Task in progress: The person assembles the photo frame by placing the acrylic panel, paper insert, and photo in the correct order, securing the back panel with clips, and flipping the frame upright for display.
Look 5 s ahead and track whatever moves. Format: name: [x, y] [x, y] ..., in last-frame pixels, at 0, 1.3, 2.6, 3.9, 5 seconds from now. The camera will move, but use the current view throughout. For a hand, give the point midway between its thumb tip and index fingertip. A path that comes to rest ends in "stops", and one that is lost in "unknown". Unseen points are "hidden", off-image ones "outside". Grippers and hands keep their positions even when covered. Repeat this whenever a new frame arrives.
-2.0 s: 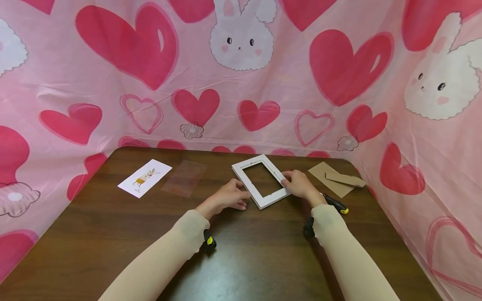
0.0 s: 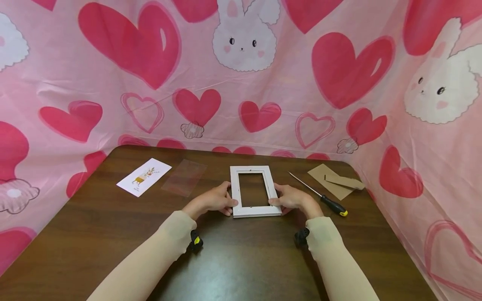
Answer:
white photo frame: [254, 191] [241, 199] [237, 200] stops
left hand: [234, 196] [221, 203] [215, 206] [193, 177] [177, 178]
right hand: [270, 194] [260, 203] [256, 204] stops

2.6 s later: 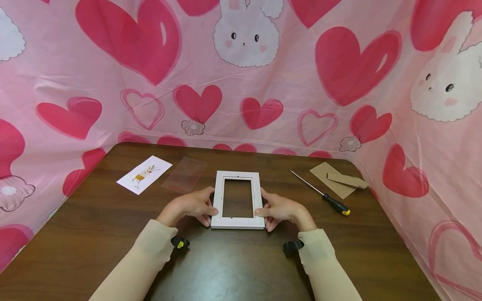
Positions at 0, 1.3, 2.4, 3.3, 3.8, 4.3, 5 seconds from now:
left hand: [216, 205] [193, 175] [177, 176] [175, 176] [176, 177] [174, 175] [180, 169]

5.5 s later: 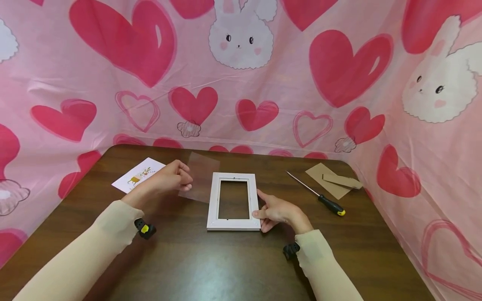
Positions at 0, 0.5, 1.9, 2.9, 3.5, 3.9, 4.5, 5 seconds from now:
clear acrylic panel: [199, 177] [213, 186] [232, 197] stops
left hand: [188, 176] [202, 185] [222, 196] [221, 193] [222, 193] [223, 195] stops

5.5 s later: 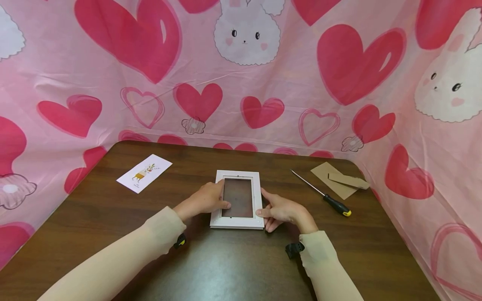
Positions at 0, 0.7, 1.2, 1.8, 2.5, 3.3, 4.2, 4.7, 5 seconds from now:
white photo card with deer illustration: [145, 173] [145, 173] [145, 173] [147, 171] [152, 174] [157, 172] [158, 163] [153, 162] [153, 160]
left hand: [226, 194] [222, 187] [189, 167] [151, 174] [150, 176] [155, 178] [151, 166] [146, 157] [143, 151]

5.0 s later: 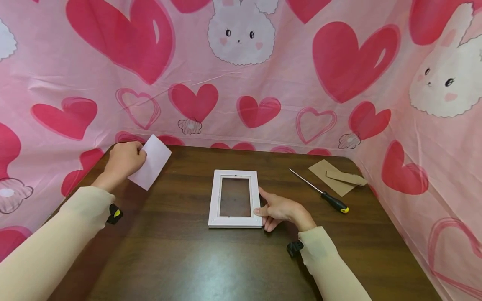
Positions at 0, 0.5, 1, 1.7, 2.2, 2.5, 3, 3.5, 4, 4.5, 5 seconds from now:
white photo card with deer illustration: [150, 162] [163, 166] [188, 174] [212, 186] [222, 192] [225, 193] [229, 195] [231, 196] stops
left hand: [139, 153] [152, 154] [176, 165] [202, 178] [213, 184] [214, 185] [220, 186] [224, 188] stops

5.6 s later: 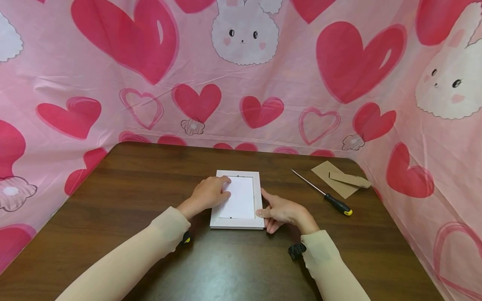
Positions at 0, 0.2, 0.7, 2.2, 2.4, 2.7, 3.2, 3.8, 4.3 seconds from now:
left hand: [230, 190] [230, 190] [227, 185] [216, 195] stops

